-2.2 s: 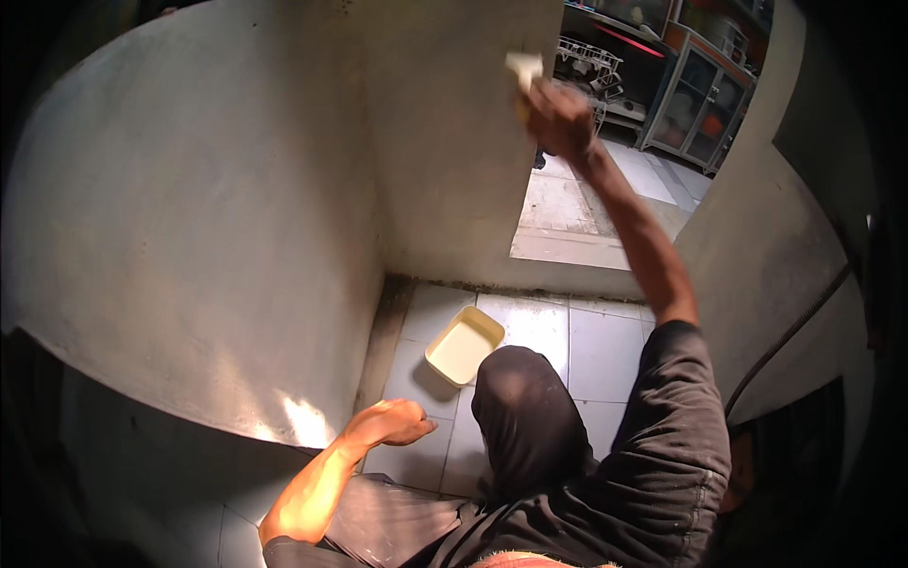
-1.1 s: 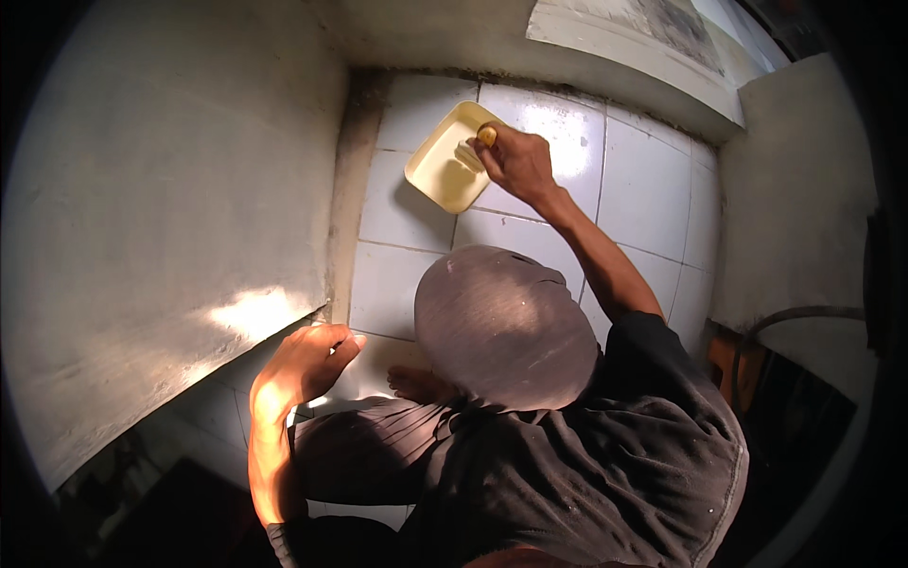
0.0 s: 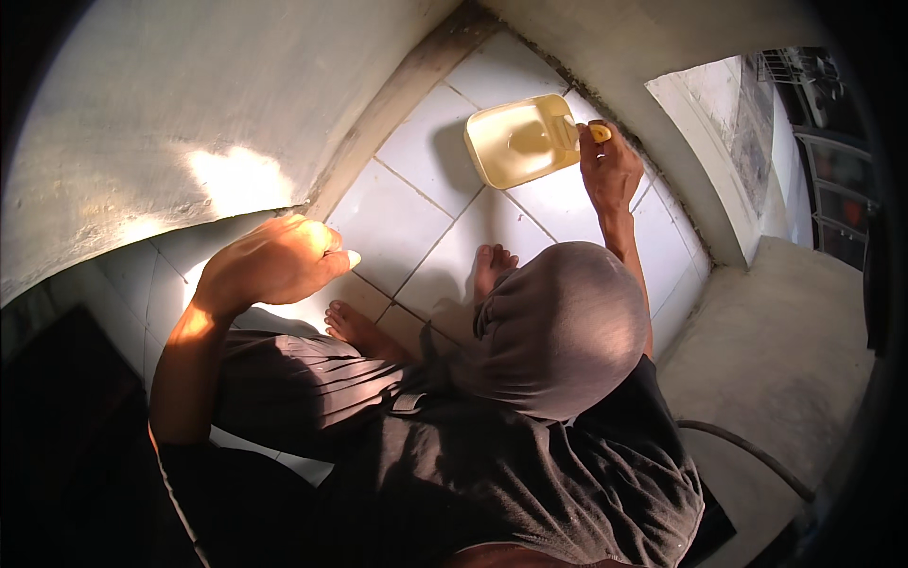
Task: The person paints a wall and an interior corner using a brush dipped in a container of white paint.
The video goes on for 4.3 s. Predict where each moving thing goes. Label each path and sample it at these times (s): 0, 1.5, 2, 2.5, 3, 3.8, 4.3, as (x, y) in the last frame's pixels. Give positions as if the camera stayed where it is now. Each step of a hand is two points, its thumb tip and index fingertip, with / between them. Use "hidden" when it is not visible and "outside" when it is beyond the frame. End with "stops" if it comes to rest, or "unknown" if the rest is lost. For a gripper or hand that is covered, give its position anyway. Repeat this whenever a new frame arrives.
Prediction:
paintbrush with yellow handle: (580, 133) (534, 160) (577, 143) (612, 131) (582, 148) (473, 63) (468, 34)
pale yellow plastic paint container: (522, 142) (522, 142) (539, 139) (563, 137) (574, 135) stops
left hand: (338, 258)/(325, 263) (447, 181)/(444, 159) (479, 191)/(484, 161) (519, 205)/(528, 170) (532, 211)/(547, 185) (251, 316)/(268, 292) (214, 311)/(239, 299)
right hand: (585, 128)/(593, 128) (541, 160)/(546, 154) (589, 143)/(591, 141) (612, 137)/(622, 133) (607, 148)/(602, 148) (477, 90)/(473, 85) (466, 55)/(466, 42)

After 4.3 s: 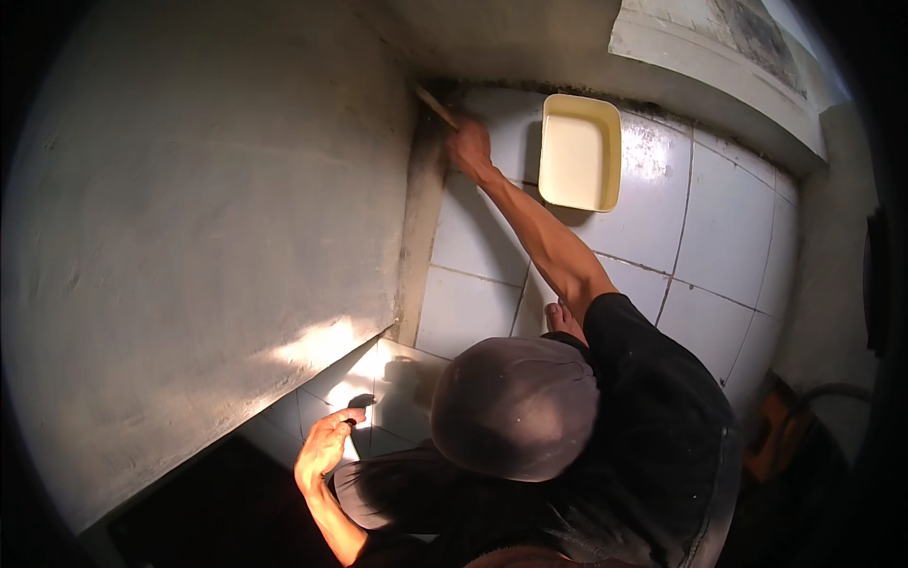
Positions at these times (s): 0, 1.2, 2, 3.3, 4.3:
paintbrush with yellow handle: (441, 112) (422, 149) (433, 125) (444, 149) (414, 216)
right hand: (453, 132)/(447, 119) (444, 164)/(437, 150) (453, 148)/(443, 135) (459, 165)/(450, 153) (452, 222)/(439, 207)

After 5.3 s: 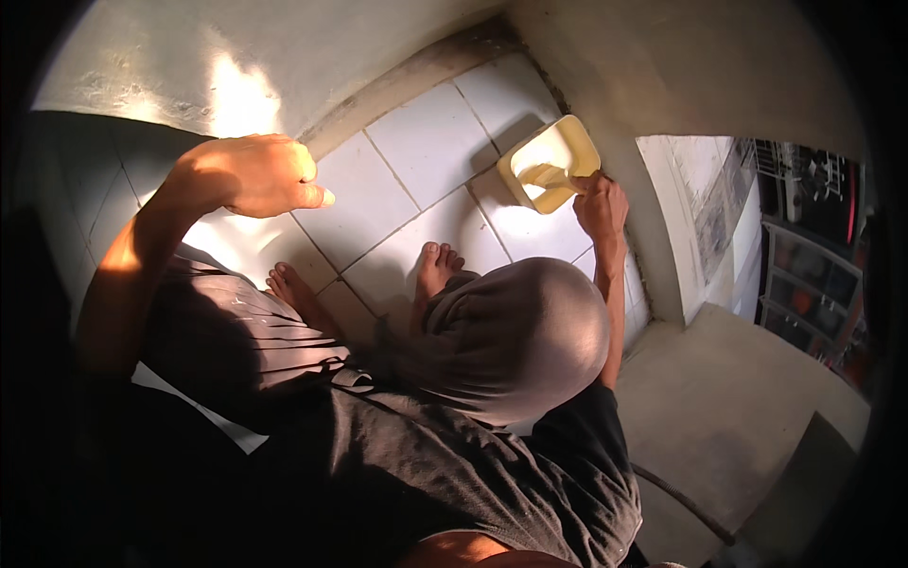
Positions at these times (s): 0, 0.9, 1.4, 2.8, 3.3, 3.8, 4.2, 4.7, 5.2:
paintbrush with yellow handle: (565, 180) (570, 182) (602, 168) (563, 179) (594, 167) (555, 178) (589, 162) (555, 174) (606, 164)
left hand: (329, 194)/(293, 198) (373, 213)/(328, 202) (375, 205)/(333, 189) (340, 197)/(309, 190) (351, 198)/(312, 190) (345, 201)/(309, 194) stops
right hand: (590, 193)/(581, 184) (589, 185)/(588, 180) (599, 191)/(598, 190) (572, 191)/(569, 193) (599, 180)/(598, 175) (564, 193)/(561, 193) (592, 181)/(594, 175) (565, 192)/(566, 190) (606, 187)/(608, 183)

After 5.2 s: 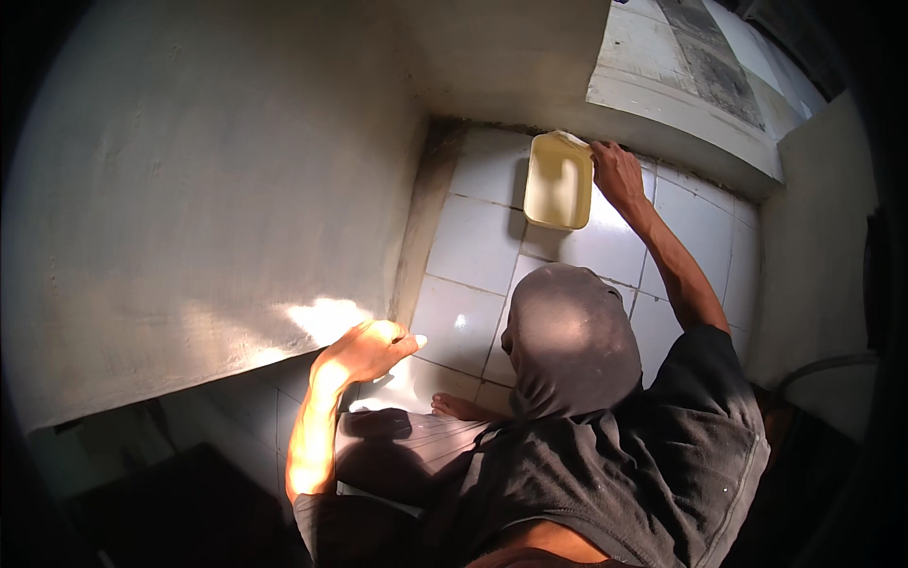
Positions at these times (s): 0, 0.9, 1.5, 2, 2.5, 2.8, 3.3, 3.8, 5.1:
paintbrush with yellow handle: (579, 142) (419, 246) (411, 336) (417, 254) (410, 248) (419, 251) (423, 225) (410, 329) (411, 280)
left hand: (414, 340)/(398, 349) (374, 401)/(366, 417) (379, 394)/(371, 411) (376, 398)/(370, 413) (378, 397)/(373, 414) (377, 393)/(373, 410) (378, 397)/(373, 412) (380, 397)/(372, 412) (375, 391)/(372, 408)
right hand: (596, 157)/(595, 152) (447, 246)/(436, 237) (440, 332)/(429, 326) (443, 273)/(435, 260) (442, 243)/(430, 237) (445, 269)/(434, 257) (451, 233)/(440, 223) (441, 315)/(430, 316) (441, 290)/(429, 284)

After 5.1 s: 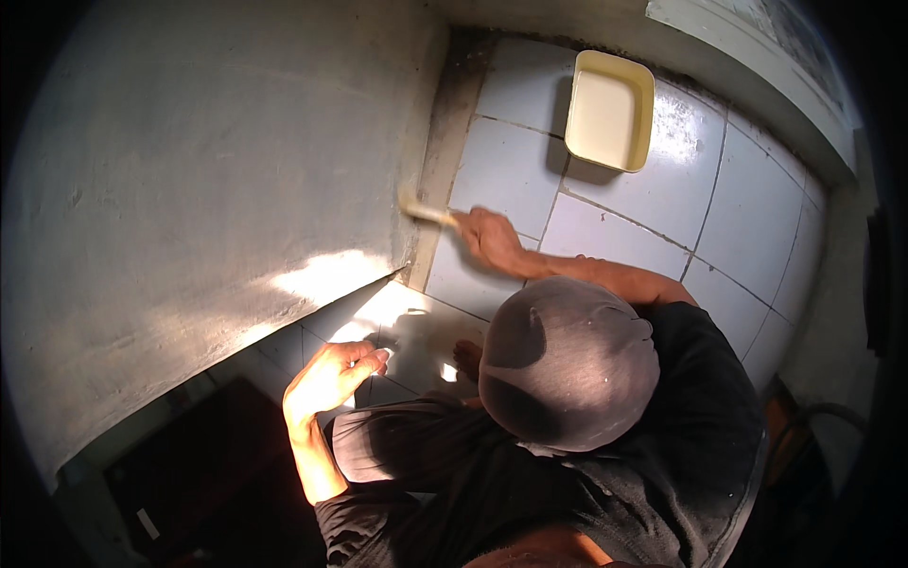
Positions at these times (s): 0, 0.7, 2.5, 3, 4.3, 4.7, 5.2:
paintbrush with yellow handle: (433, 214) (559, 62) (614, 86) (641, 73) (575, 16) outside outside
left hand: (380, 355)/(378, 370) (431, 338)/(408, 348) (471, 281)/(437, 298) (465, 288)/(434, 302) (443, 288)/(411, 307) (415, 312)/(394, 336) (415, 307)/(397, 329)
right hand: (467, 228)/(454, 220) (599, 80)/(605, 71) (622, 80)/(631, 78) (645, 70)/(655, 67) (623, 18)/(612, 24) outside outside

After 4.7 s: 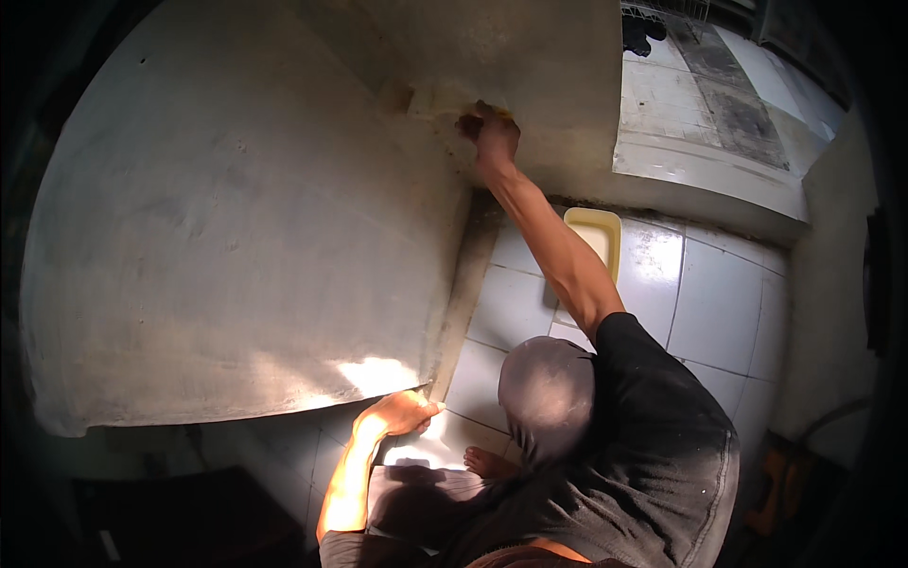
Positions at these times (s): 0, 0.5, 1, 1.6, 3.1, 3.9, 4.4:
paintbrush with yellow handle: (454, 106) (435, 85) (515, 173) (490, 167) (496, 185) (505, 194) (502, 171)
left hand: (442, 406)/(421, 426) (441, 404)/(423, 422) (443, 402)/(427, 419) (440, 407)/(424, 423) (436, 406)/(419, 428) (443, 425)/(432, 428) (429, 419)/(425, 406)
right hand: (485, 106)/(478, 112) (465, 64)/(464, 73) (516, 153)/(522, 158) (501, 151)/(501, 156) (506, 176)/(506, 181) (514, 181)/(519, 186) (523, 162)/(519, 169)

